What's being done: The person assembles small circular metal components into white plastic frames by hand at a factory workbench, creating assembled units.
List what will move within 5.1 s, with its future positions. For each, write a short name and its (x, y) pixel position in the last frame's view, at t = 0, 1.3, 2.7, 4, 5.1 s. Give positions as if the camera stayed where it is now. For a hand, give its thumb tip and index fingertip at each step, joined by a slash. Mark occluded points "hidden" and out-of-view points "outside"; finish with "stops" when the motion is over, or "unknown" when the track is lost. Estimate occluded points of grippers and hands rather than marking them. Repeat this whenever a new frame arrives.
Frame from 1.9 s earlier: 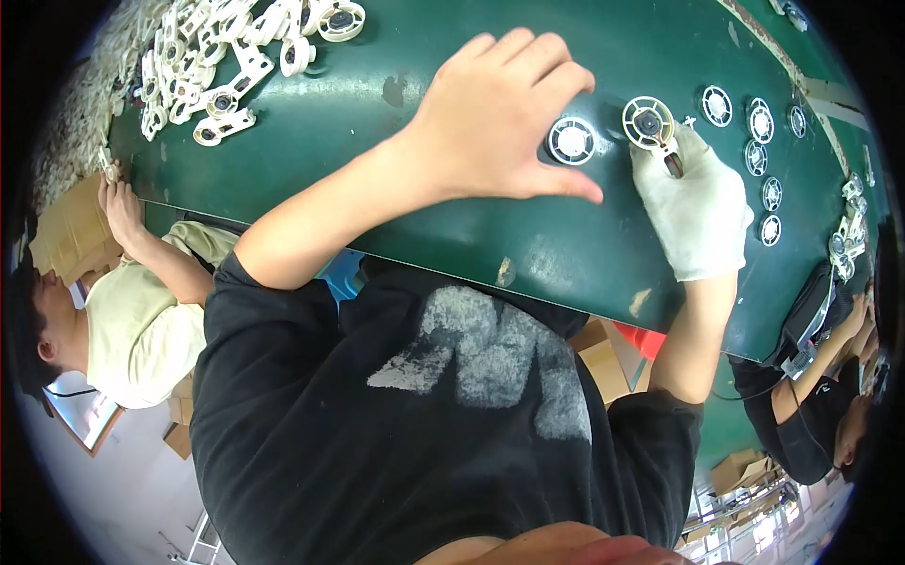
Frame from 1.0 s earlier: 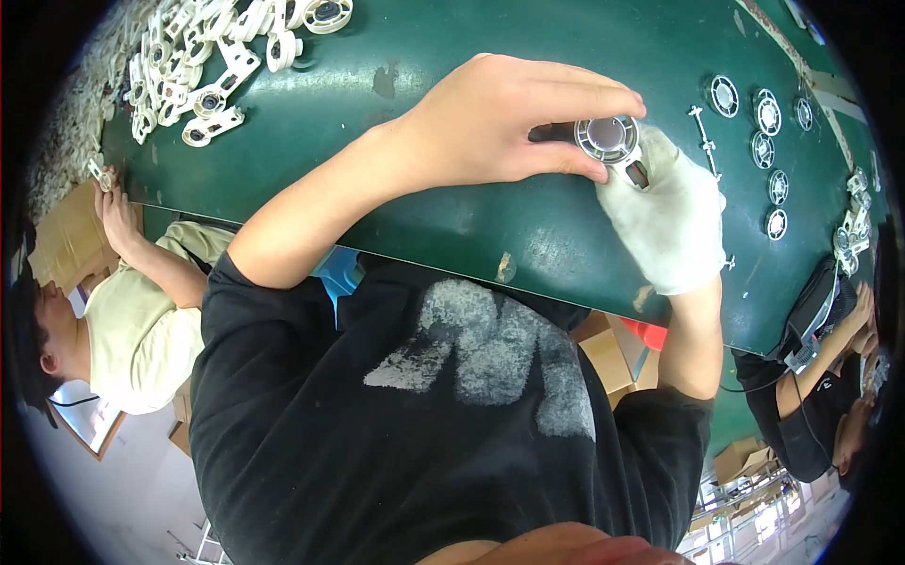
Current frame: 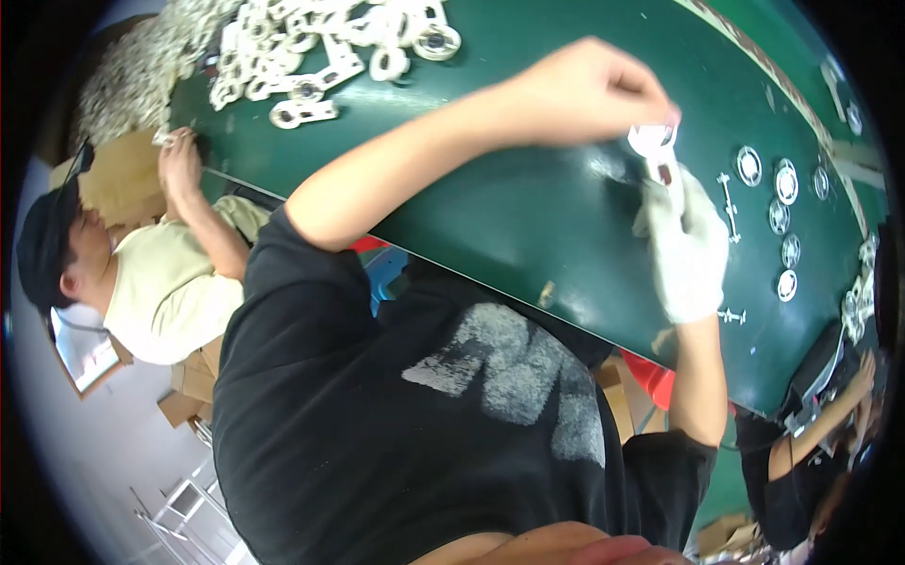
white plastic frame: (436, 38) (825, 192) (725, 195) hidden hidden
round chrome cap: (748, 165) (734, 144) (707, 160) hidden hidden
white plastic frame: hidden (418, 30) (418, 30) (418, 30) (837, 202)
left hand: (663, 117)/(661, 112) (728, 165)/(745, 137) (691, 183)/(728, 140) outside (776, 178)/(799, 139)
right hand: (640, 184)/(642, 166) (793, 181)/(794, 174) (703, 195)/(707, 169) (698, 166)/(702, 146) (816, 184)/(820, 185)

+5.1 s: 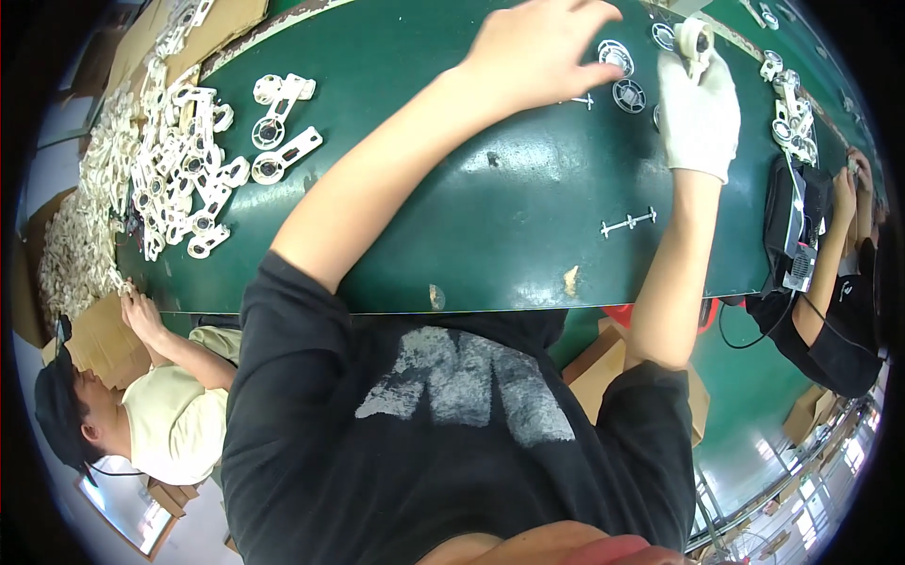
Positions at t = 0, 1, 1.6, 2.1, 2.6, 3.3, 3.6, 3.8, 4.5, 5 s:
white plastic frame: (694, 45) (537, 130) (516, 137) (484, 19) hidden hidden hidden hidden hidden hidden
round chrome cap: (617, 61) (494, 115) (497, 146) (427, 7) hidden hidden hidden hidden hidden hidden
white plastic frame: (274, 119) (274, 119) (274, 119) (274, 119) (285, 101) (692, 38) (582, 78) (539, 133) (517, 160) (495, 99)
round chrome cap: (628, 95) (628, 95) (628, 95) (628, 95) (628, 95) (623, 54) (544, 67) (501, 120) (478, 91) (465, 76)
left hand: (605, 68)/(605, 15) (495, 142)/(507, 80) (506, 169)/(515, 91) (425, 5)/(429, 15) (282, 121)/(267, 108) (614, 88)/(605, 51) (546, 105)/(553, 46) (492, 124)/(504, 92) (491, 174)/(523, 118) (468, 70)/(479, 61)
right hand: (659, 44)/(671, 44) (510, 134)/(521, 115) (480, 150)/(482, 146) (502, 135)/(511, 111) (493, 144)/(493, 109) (658, 42)/(657, 59) (569, 99)/(576, 100) (518, 142)/(527, 134) (494, 171)/(498, 175) (497, 137)/(507, 119)

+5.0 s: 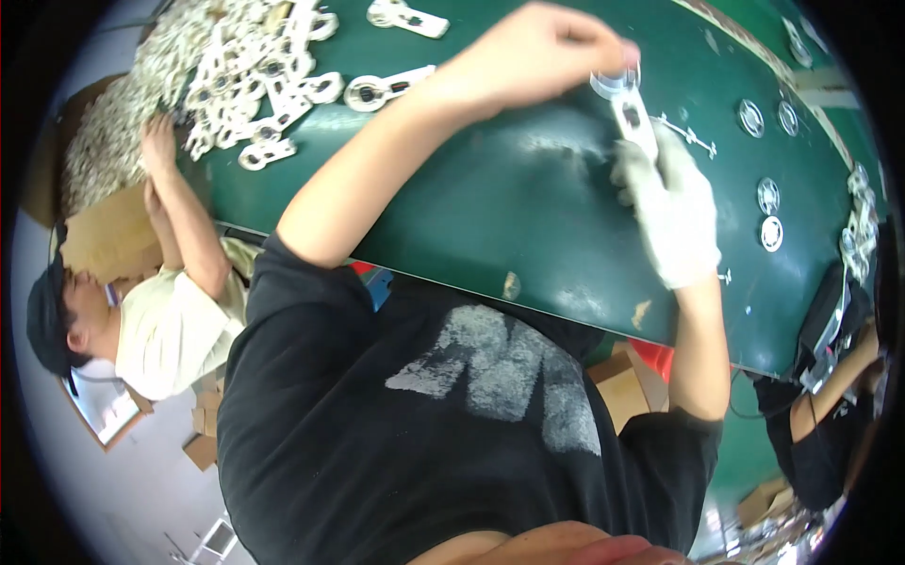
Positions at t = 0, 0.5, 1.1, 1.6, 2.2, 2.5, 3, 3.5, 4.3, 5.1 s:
white plastic frame: (404, 17) (404, 25) (833, 141) (702, 137) (654, 146) (657, 169) (650, 151) hidden hidden hidden
round chrome cap: (751, 119) (751, 119) (751, 119) (697, 122) (634, 118) (639, 144) hidden hidden hidden hidden
white plastic frame: (386, 88) (386, 88) (386, 88) (386, 88) (386, 88) (386, 88) (386, 88) (386, 88) hidden (649, 157)
left hand: (615, 72)/(623, 66) (385, 33)/outside (752, 96)/(770, 97) (693, 144)/(718, 102) (640, 159)/(661, 100) (632, 175)/(670, 127) (659, 163)/(678, 141) outside (754, 188)/(779, 182) (561, 151)/(566, 107)
right hand: (620, 148)/(628, 131) (625, 150)/(624, 122) (812, 135)/(824, 142) (700, 140)/(710, 125) (638, 157)/(659, 124) (635, 175)/(638, 162) (622, 163)/(630, 145) (663, 136)/(677, 106) (853, 197)/(846, 195) (657, 173)/(653, 164)

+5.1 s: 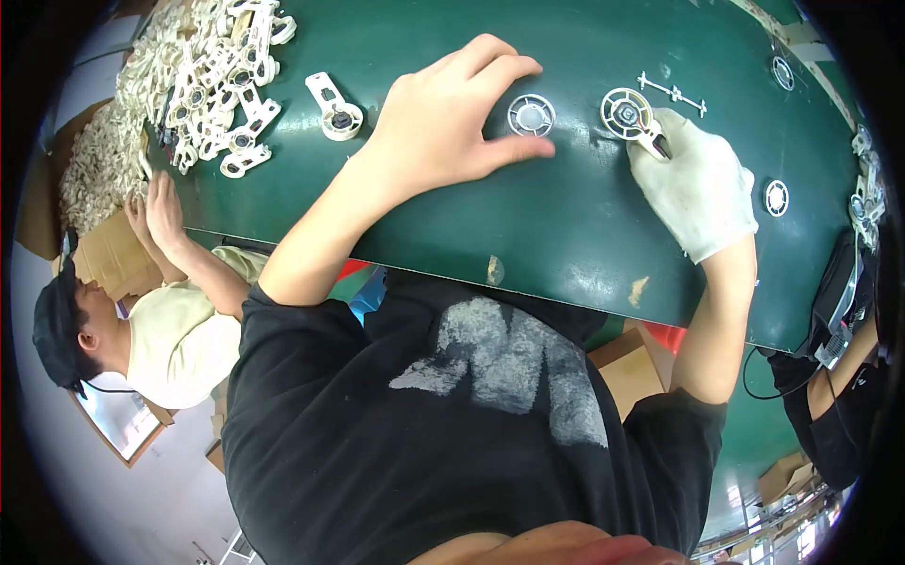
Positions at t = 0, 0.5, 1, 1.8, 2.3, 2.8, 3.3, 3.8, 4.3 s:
white plastic frame: (635, 121) (612, 159) (605, 177) hidden hidden hidden hidden hidden hidden
round chrome cap: (530, 116) (581, 137) (609, 171) hidden hidden hidden hidden hidden hidden
white plastic frame: (335, 109) (335, 109) (335, 109) (335, 109) (398, 98) (832, 170) (818, 127) (651, 124) (651, 118)
round chrome cap: (776, 196) (776, 196) (776, 196) (776, 196) (776, 196) (744, 168) (696, 133) (627, 96) (628, 98)
left hand: (538, 125)/(536, 76) (576, 177)/(595, 103) (575, 187)/(614, 126) outside (398, 105)/(405, 36) (740, 87)/(748, 85) (714, 110)/(741, 87) (611, 120)/(645, 67) (605, 116)/(647, 69)
right hand: (646, 138)/(641, 129) (594, 161)/(599, 125) (568, 183)/(572, 173) (597, 119)/(606, 87) (572, 141)/(575, 90) (770, 109)/(806, 87) (773, 106)/(800, 96) (630, 115)/(639, 85) (631, 114)/(646, 90)

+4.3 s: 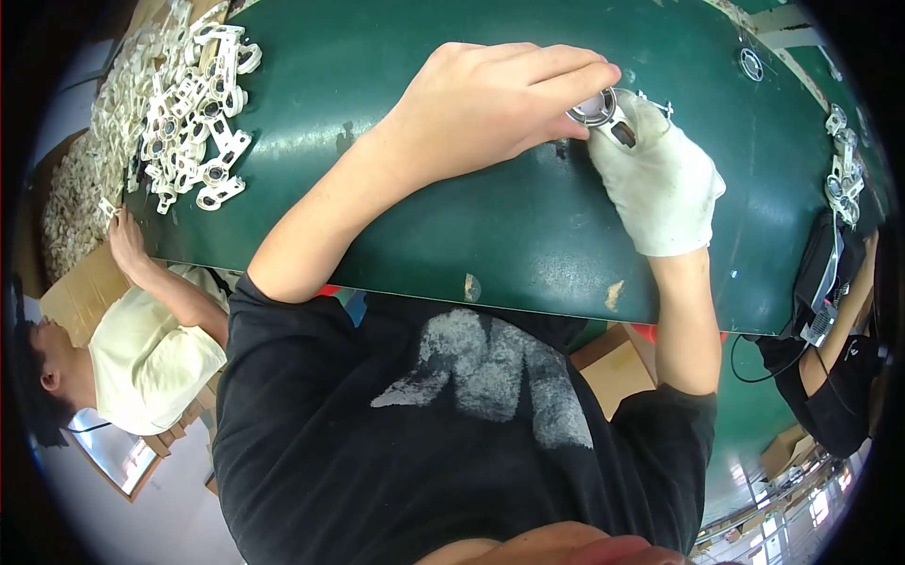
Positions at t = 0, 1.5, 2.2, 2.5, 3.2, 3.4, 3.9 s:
white plastic frame: hidden hidden (521, 91) (815, 106) (649, 86) (608, 132) (613, 137)
round chrome cap: (751, 64) (751, 64) (751, 64) (751, 64) (608, 43) (590, 104) (589, 130)
left hand: (568, 126)/(609, 76) outside (483, 93)/(486, 45) (718, 61)/(738, 23) (595, 77)/(630, 16) (575, 132)/(618, 81) (570, 144)/(617, 97)
right hand: (595, 121)/(609, 95) (598, 121)/(600, 89) (563, 128)/(578, 57) (776, 87)/(768, 95) (650, 99)/(653, 90) (595, 131)/(606, 117) (588, 141)/(591, 136)

